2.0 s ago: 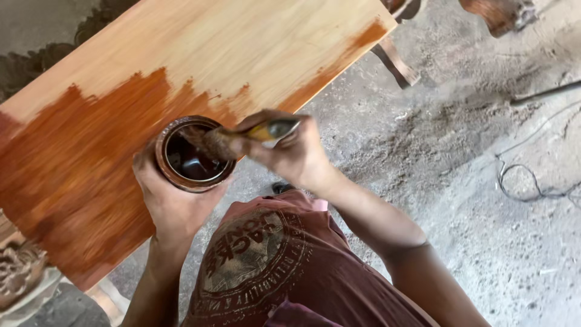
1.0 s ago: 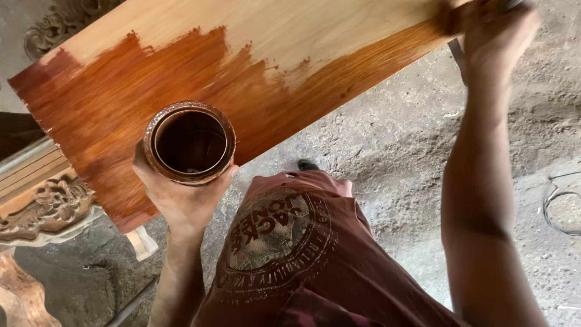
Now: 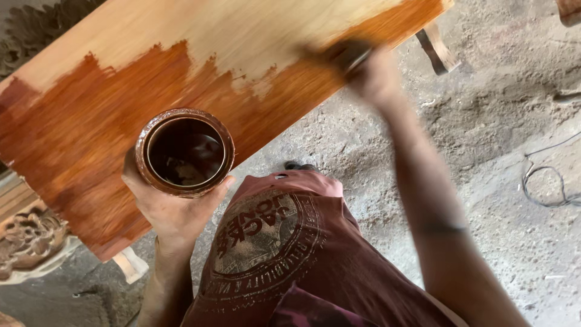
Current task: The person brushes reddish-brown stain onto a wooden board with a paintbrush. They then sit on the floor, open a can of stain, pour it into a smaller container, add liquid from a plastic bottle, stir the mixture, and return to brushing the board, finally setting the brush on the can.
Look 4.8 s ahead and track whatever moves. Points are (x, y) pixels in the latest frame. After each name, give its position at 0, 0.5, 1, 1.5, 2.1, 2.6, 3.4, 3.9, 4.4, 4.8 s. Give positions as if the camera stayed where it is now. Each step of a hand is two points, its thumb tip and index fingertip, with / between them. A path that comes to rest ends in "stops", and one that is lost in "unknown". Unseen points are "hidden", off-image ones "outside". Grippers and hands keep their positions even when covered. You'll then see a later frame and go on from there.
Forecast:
small brown stain can: (185, 153) (147, 173) (144, 181) (180, 162) (184, 164) (178, 163) (132, 174) (167, 171) (121, 278) outside
yellow-handled paintbrush: (334, 56) (242, 102) (247, 124) (304, 104) outside (385, 31) (267, 95) (266, 70) (266, 47) (107, 211)
left hand: (230, 178)/(144, 147) (201, 187)/(101, 180) (197, 192)/(98, 188) (225, 184)/(140, 159) (229, 185)/(145, 158) (222, 183)/(134, 156) (189, 188)/(89, 180) (215, 182)/(100, 176) (167, 261)/(69, 320) outside
right hand: (334, 55)/(328, 62) (262, 100)/(259, 96) (261, 113)/(256, 119) (328, 88)/(327, 97) outside unknown

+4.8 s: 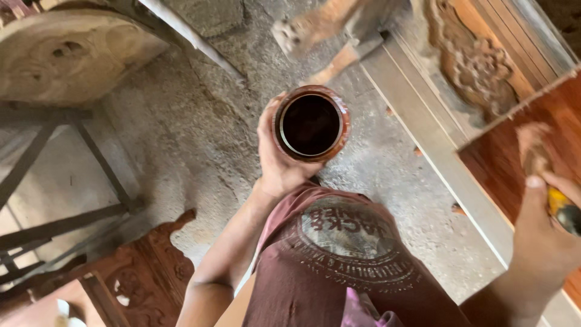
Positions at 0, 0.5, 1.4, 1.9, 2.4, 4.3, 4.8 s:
small brown stain can: (311, 124) (249, 17) outside outside outside outside outside
yellow-handled paintbrush: (543, 174) (448, 66) (395, 65) (431, 3) outside hidden outside
left hand: (329, 158)/(278, 101) (257, 40)/outside outside outside outside outside outside
right hand: (531, 194)/(540, 187) (433, 63)/(435, 54) (381, 42)/(390, 33) outside outside outside outside

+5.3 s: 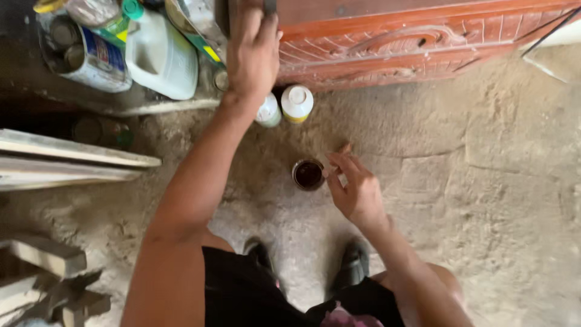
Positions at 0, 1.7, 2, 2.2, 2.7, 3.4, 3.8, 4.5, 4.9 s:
large yellow and green tin: hidden hidden (161, 126) (207, 148) (239, 152) (231, 158) stops
small round gold cap: hidden hidden hidden hidden (257, 148) (262, 147) (265, 147) (287, 215) (301, 222)
flat metal blade: (270, 7) (379, 171) (362, 146) (354, 131) (308, 135) (285, 142) (283, 144) (368, 163) (362, 154)
right hand: (332, 173)/(333, 157) (367, 173)/(373, 173) (360, 155)/(359, 150) (343, 143)/(341, 131) (308, 142)/(308, 138) (278, 147)/(287, 148) (272, 144)/(277, 146) (360, 159)/(360, 156) (352, 159)/(351, 139)

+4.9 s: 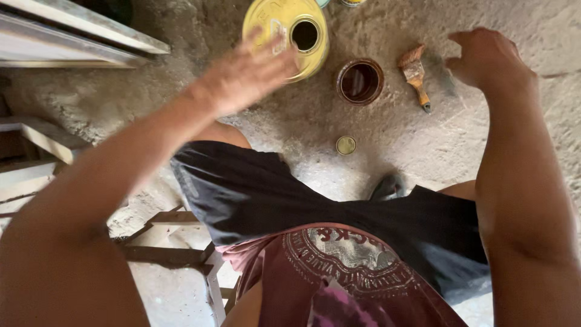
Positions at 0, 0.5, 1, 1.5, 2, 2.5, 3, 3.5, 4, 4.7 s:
large yellow and green tin: (286, 38) (286, 31) (269, 28) (469, 59) (433, 115) (427, 114) (413, 104) stops
left hand: (255, 76)/(294, 69) (255, 50)/(277, 42) (322, 78)/(292, 30) (511, 113)/(472, 43) (461, 133)/(433, 103) (445, 113)/(413, 92) (426, 94)/(397, 85) (422, 85)/(394, 80) (424, 87)/(396, 83) (426, 149)/(426, 107)
right hand: (449, 65)/(454, 34) (422, 51)/(419, 28) (386, 61)/(395, 41) (562, 72)/(547, 74) (505, 106)/(509, 126) (499, 105)/(521, 119) (481, 94)/(515, 111) (497, 100)/(534, 114) (495, 98)/(533, 111) (464, 109)/(457, 112)

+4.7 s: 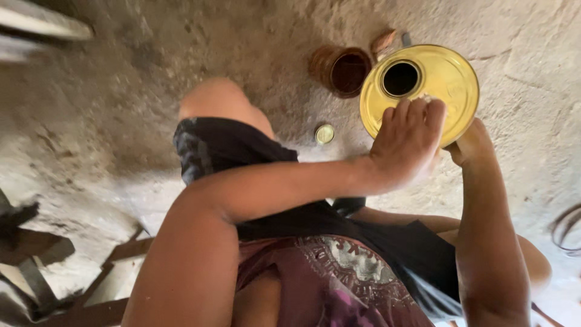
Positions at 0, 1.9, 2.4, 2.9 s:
large yellow and green tin: (419, 98) (287, 54) (307, 73) (307, 73)
left hand: (432, 144)/(439, 106) (269, 84)/(278, 62) (343, 149)/(351, 135) (345, 158)/(353, 149)

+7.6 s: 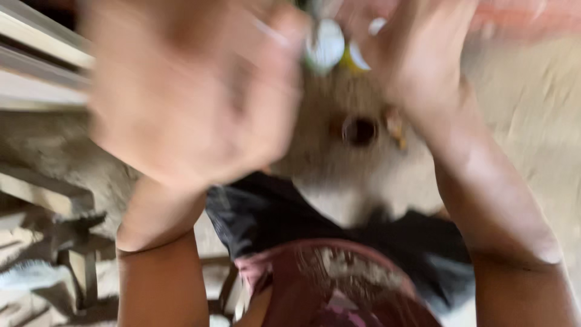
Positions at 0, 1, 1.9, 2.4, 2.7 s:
dark stirring stick: hidden (384, 139) (374, 154) (384, 146) (385, 145)
left hand: (316, 2)/outside (342, 158)/(344, 114) (341, 149)/(349, 115) stops
right hand: (366, 2)/(386, 5) (367, 131)/(367, 130) (360, 132)/(353, 134) (363, 136)/(359, 137) (363, 139)/(357, 141)

